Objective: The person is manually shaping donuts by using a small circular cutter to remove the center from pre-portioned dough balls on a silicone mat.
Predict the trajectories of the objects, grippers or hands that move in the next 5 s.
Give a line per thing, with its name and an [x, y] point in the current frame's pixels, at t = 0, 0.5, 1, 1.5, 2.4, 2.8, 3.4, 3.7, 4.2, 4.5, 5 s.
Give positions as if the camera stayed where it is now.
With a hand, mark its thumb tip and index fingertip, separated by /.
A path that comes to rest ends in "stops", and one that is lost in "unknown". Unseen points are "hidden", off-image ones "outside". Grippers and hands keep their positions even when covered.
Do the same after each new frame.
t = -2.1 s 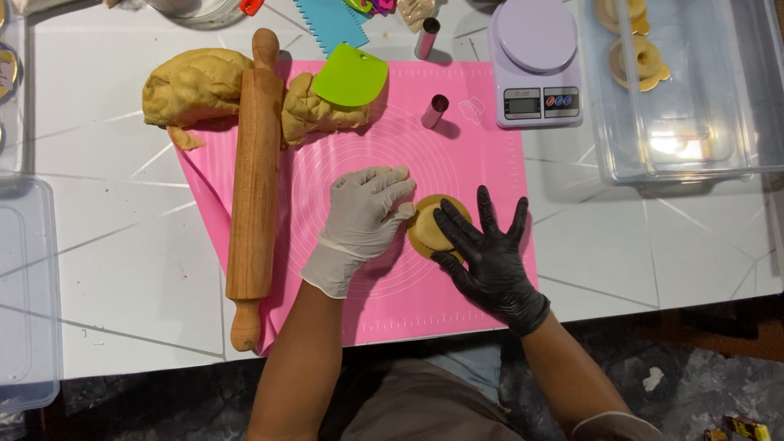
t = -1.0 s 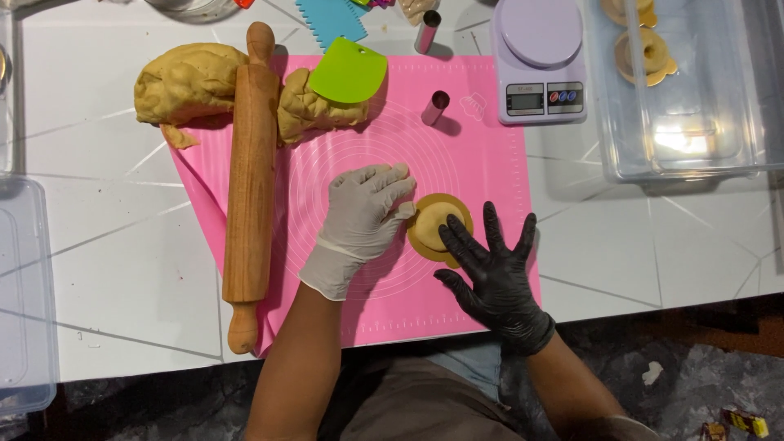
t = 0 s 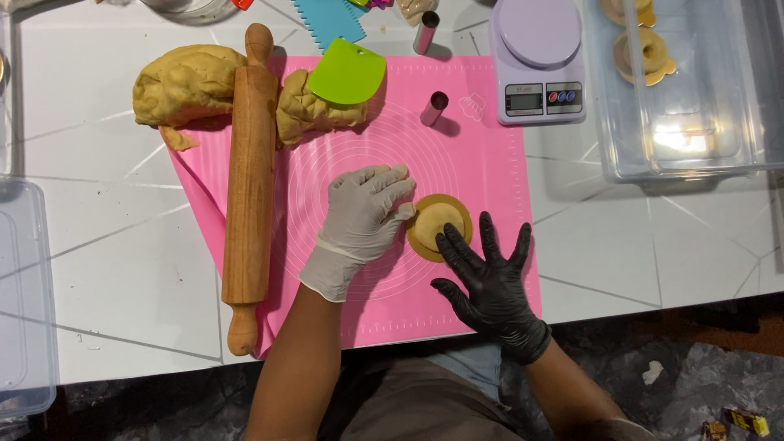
left hand: [425, 206]/[418, 184] [424, 207]/[419, 185] [412, 198]/[417, 187] [417, 249]/[419, 192] [418, 241]/[418, 185] [419, 237]/[414, 187] [420, 243]/[418, 188] [420, 231]/[414, 185] [422, 246]/[419, 191] stops
right hand: [434, 279]/[438, 237] [435, 280]/[435, 239] [422, 282]/[423, 237] [458, 256]/[469, 212] [442, 271]/[445, 208] [424, 280]/[429, 216] [411, 278]/[419, 220] [424, 270]/[433, 212] [420, 278]/[424, 217] [421, 274]/[433, 212] [445, 253]/[435, 214]

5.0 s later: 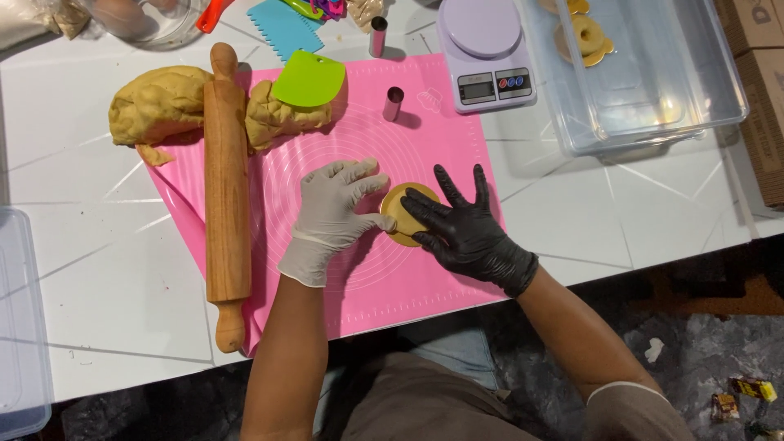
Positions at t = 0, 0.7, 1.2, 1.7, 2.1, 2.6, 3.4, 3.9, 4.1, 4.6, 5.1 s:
right hand: [419, 236]/[404, 200] [412, 246]/[400, 207] [403, 264]/[395, 219] [409, 265]/[405, 220] [403, 251]/[402, 204] [387, 257]/[385, 207] [405, 253]/[404, 201] [401, 256]/[396, 204] [393, 264]/[392, 209] [395, 275]/[391, 224] [410, 256]/[407, 206]

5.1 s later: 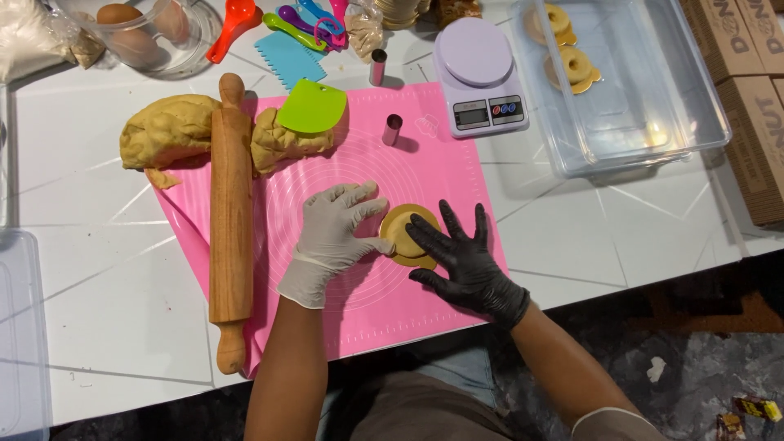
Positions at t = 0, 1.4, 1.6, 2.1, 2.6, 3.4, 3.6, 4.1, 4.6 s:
small metal tube cutter: [391, 130] [391, 130] [391, 130] [391, 130] [391, 130] [431, 191] [426, 224] [418, 232] [417, 231]
left hand: [398, 253]/[385, 206] [398, 254]/[387, 205] [398, 252]/[387, 204] [389, 220]/[390, 208] [380, 206]/[385, 199] stops
right hand: [409, 276]/[406, 227] [403, 278]/[402, 225] [406, 279]/[404, 227] [450, 194]/[447, 186] [413, 143]/[411, 115] [434, 191]/[433, 166] [427, 229]/[426, 209] [425, 233]/[421, 216] [422, 234]/[419, 217]

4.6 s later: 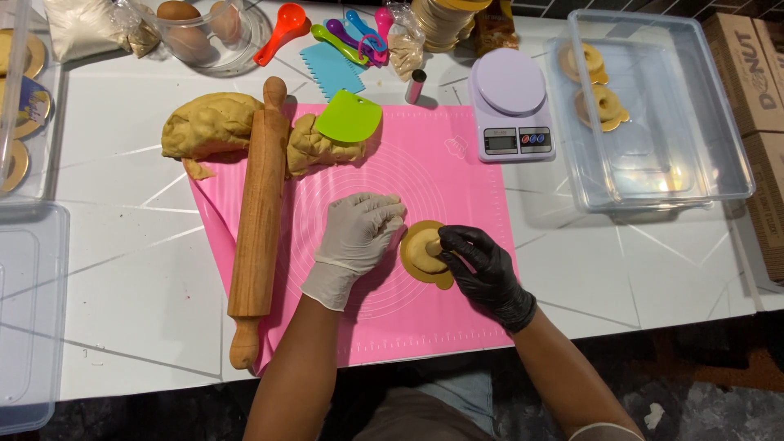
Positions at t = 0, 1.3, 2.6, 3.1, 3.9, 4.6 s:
left hand: [403, 218]/[406, 209] [402, 218]/[407, 210] [404, 222]/[408, 213] [410, 225]/[409, 214] [434, 252]/[434, 227] [431, 247]/[428, 225]
right hand: [442, 251]/[442, 234] [447, 250]/[438, 238] [442, 258]/[433, 245] [436, 261]/[431, 250] [432, 258]/[428, 246] [371, 225]/[375, 174]

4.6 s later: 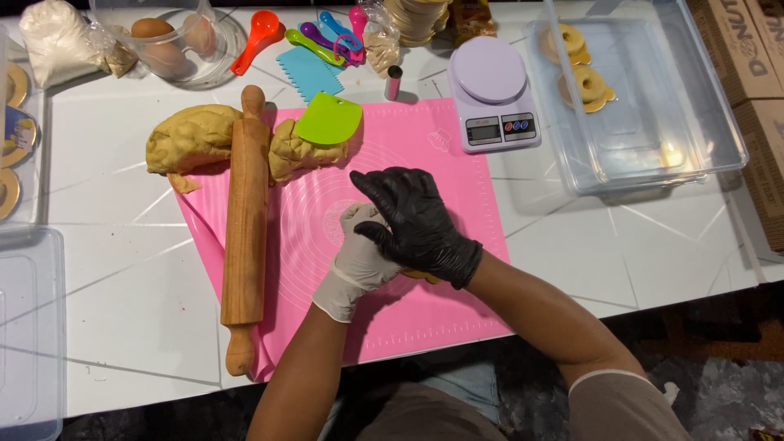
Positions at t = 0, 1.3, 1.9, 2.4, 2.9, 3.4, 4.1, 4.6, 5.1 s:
dough round on gold cardboard base: [421, 272] [421, 272] [421, 272] [421, 272] [421, 272] [421, 272] [406, 244] [410, 246] [403, 241]
left hand: [420, 242]/[416, 221] [429, 256]/[427, 226] [386, 218]/[386, 215] stops
right hand: [354, 226]/[353, 175] [421, 263]/[409, 254] [430, 250]/[413, 243] [416, 264]/[416, 245] [419, 260]/[417, 235] [417, 260]/[406, 238] [416, 251]/[410, 225] [410, 236]/[406, 215] [408, 244]/[404, 218]

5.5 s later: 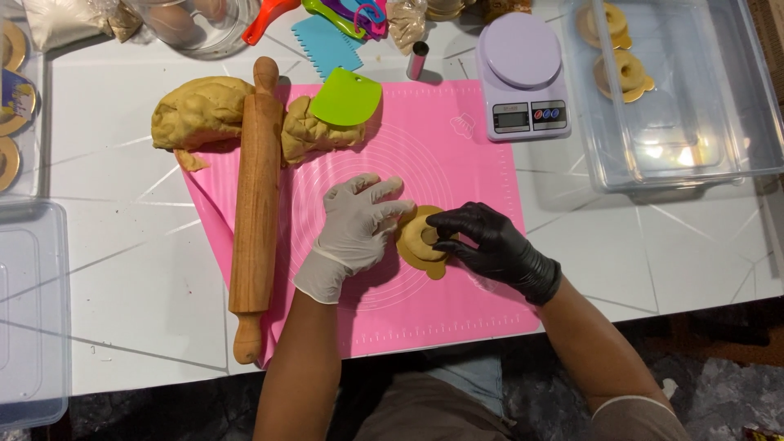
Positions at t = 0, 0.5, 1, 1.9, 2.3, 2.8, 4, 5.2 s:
dough round on gold cardboard base: [426, 238] [428, 239] [428, 239] [428, 239] [428, 239] [428, 239] [428, 239] [428, 195]
small metal tube cutter: [432, 234] [460, 209] [413, 184] [435, 164] [453, 141] stops
small dough plug: hidden hidden hidden [407, 173] [313, 134] hidden [325, 158] [325, 158]
left hand: [394, 222]/[412, 205] [403, 230]/[411, 213] [414, 208]/[398, 173] [409, 169]/[403, 159] [318, 152]/[316, 139] [334, 158]/[331, 171] [400, 209]/[405, 208] [402, 200]/[397, 177]
right hand: [436, 246]/[431, 220] [468, 203]/[461, 179] [418, 165]/[419, 171] [439, 161]/[429, 161] [447, 148]/[466, 135] [444, 148]/[455, 121] [432, 280]/[465, 260] [463, 193]/[464, 185]

